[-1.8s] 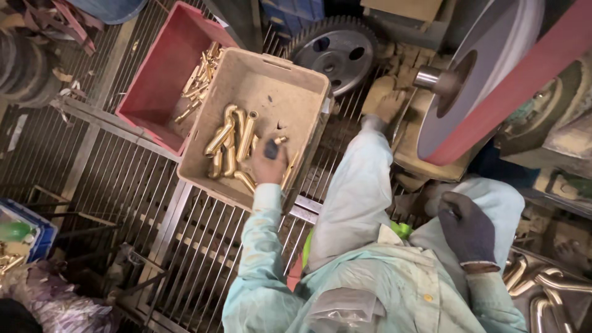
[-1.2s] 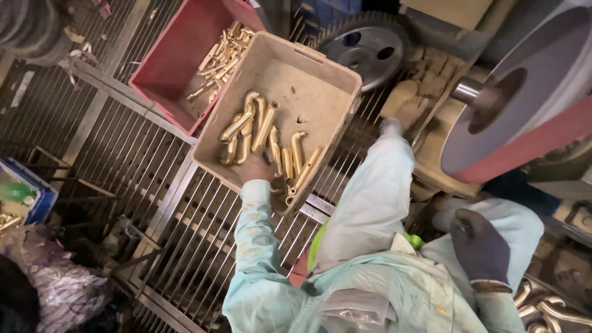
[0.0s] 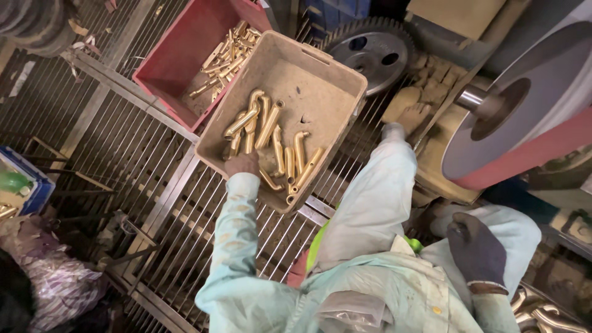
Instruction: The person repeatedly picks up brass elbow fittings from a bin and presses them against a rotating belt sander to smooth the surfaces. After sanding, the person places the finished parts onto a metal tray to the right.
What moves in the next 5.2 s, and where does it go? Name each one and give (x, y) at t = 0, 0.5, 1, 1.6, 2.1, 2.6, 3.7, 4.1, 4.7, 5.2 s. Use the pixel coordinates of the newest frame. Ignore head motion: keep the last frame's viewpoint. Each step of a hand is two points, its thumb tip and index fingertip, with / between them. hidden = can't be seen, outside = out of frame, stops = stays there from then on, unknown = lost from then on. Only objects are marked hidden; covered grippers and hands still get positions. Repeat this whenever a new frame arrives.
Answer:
brass elbow pipe fitting: (267, 178) (250, 185) (351, 184) (440, 230) (442, 224) (492, 226) (506, 177) (503, 172) (505, 184) (512, 193)
left hand: (253, 157)/(251, 160) (263, 178)/(264, 169) (375, 186)/(374, 173) (426, 224)/(426, 212) (393, 208)/(398, 186) (417, 191)/(417, 181) (423, 183)/(426, 189) (425, 186)/(425, 196) (422, 179)/(428, 187) (420, 183)/(424, 193)
right hand: (450, 227)/(457, 217) (453, 230)/(460, 219) (443, 230)/(436, 222) (450, 228)/(430, 226) (436, 233)/(430, 230) (456, 235)/(433, 227) (444, 205)/(442, 193) (442, 200)/(442, 195) (437, 202)/(439, 195) (459, 209)/(443, 195)

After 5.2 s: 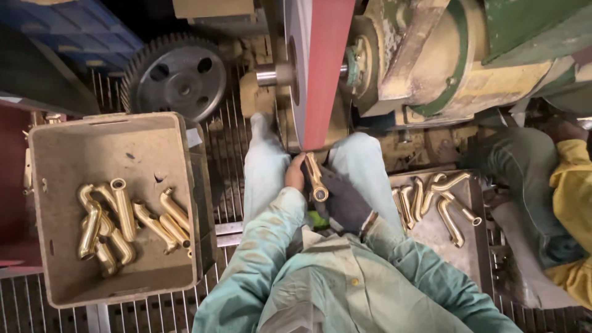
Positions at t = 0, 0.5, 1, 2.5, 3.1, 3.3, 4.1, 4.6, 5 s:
left hand: (302, 157)/(311, 161) (303, 157)/(313, 161) (301, 157)/(311, 157) (296, 141)/(307, 136) (305, 154)/(309, 146) (305, 152)/(311, 147) (295, 162)/(300, 157) (297, 151)/(311, 155) (301, 148)/(314, 152)
right hand: (323, 179)/(308, 173) (322, 182)/(314, 181) (326, 174)/(310, 169) (312, 171)/(308, 165) (304, 183)/(302, 174) (307, 175)/(305, 169) (322, 177)/(310, 179) (321, 164)/(307, 162) (308, 172)/(307, 167)

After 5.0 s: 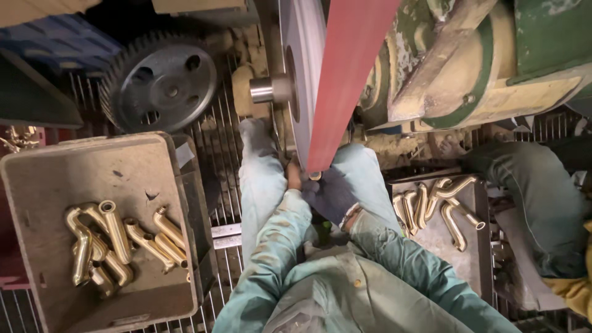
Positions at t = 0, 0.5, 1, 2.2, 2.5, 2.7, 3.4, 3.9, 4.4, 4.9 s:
brass elbow pipe fitting: (314, 174) (313, 181) (313, 179) (311, 179) (311, 175) (310, 174) (313, 176) (313, 179) (311, 174) (314, 193)
left hand: (301, 150)/(314, 154) (293, 156)/(299, 156) (295, 158)/(304, 157) (292, 152)/(306, 153) (293, 145)/(308, 144) (293, 145)/(307, 145) (290, 145)/(305, 145) (301, 155)/(296, 152) (301, 148)/(289, 141) (289, 165)/(296, 163)
right hand: (312, 184)/(310, 179) (329, 190)/(313, 192) (324, 193)/(312, 188) (319, 178)/(310, 178) (316, 169)/(309, 167) (317, 171)/(312, 169) (317, 169)/(314, 171) (319, 182)/(313, 183) (312, 177)/(310, 178) (332, 203)/(319, 201)

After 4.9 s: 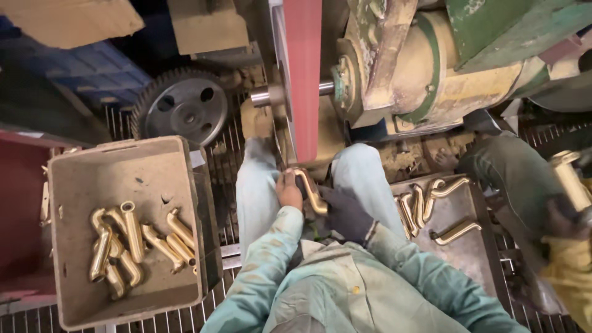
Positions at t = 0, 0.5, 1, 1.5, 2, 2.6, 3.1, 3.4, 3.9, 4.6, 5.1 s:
brass elbow pipe fitting: (310, 191) (319, 192) (315, 185) (304, 173) (299, 171) (293, 172) (300, 171) (304, 171) (314, 188) (316, 181) (315, 180)
left hand: (288, 168)/(295, 168) (286, 176)/(292, 172) (279, 182)/(286, 180) (287, 182)/(281, 170) (286, 181)/(283, 175) (280, 171)/(282, 174) (288, 182)/(282, 167) (288, 178)/(282, 165) (305, 194)/(300, 175) (264, 216)/(257, 197) (296, 181)/(302, 175)
right hand: (324, 192)/(312, 191) (321, 222)/(328, 214) (336, 198)/(334, 181) (324, 176)/(325, 162) (321, 167)/(324, 156) (322, 176)/(315, 165) (323, 170)/(324, 157) (327, 173)/(328, 158) (321, 204)/(327, 191) (323, 197)/(334, 188) (324, 197)/(331, 185)

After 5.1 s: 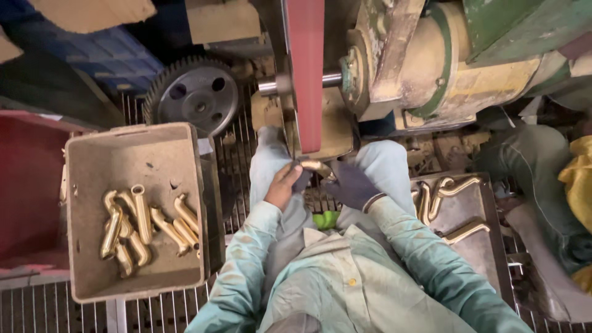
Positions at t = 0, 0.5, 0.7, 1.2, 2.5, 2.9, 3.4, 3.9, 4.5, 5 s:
brass elbow pipe fitting: (317, 167) (314, 161) (316, 164) (312, 173) (314, 166) (313, 175) (313, 163) (315, 165) (325, 177) (313, 162)
right hand: (325, 185)/(333, 173) (319, 176)/(321, 161) (314, 189)/(318, 185) (307, 174)/(306, 186) (315, 186)/(315, 186) (309, 176)/(312, 188) (317, 177)/(325, 167) (318, 181)/(317, 172) (317, 175)/(319, 182) (314, 166)/(323, 160)

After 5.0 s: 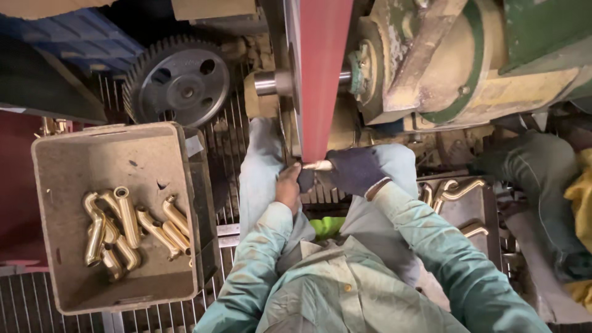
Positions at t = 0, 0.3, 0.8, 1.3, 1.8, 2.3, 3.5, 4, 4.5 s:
brass elbow pipe fitting: (320, 166) (337, 175) (321, 165) (322, 165) (322, 165) hidden (323, 202) (326, 192) (341, 194)
left hand: (297, 164)/(308, 167) (299, 160)/(307, 161) (296, 163)/(306, 167) (298, 160)/(309, 164) (296, 160)/(308, 165) (297, 162)/(306, 169) (307, 166)/(318, 171) (310, 168)/(314, 164) (319, 174)/(319, 173)
right hand: (322, 173)/(332, 166) (326, 178)/(327, 181) (332, 168)/(330, 158) (336, 182)/(340, 181) (329, 166)/(338, 159) (328, 170)/(333, 166) (330, 240)/(319, 214) (333, 234)/(322, 208) (338, 224)/(331, 194)

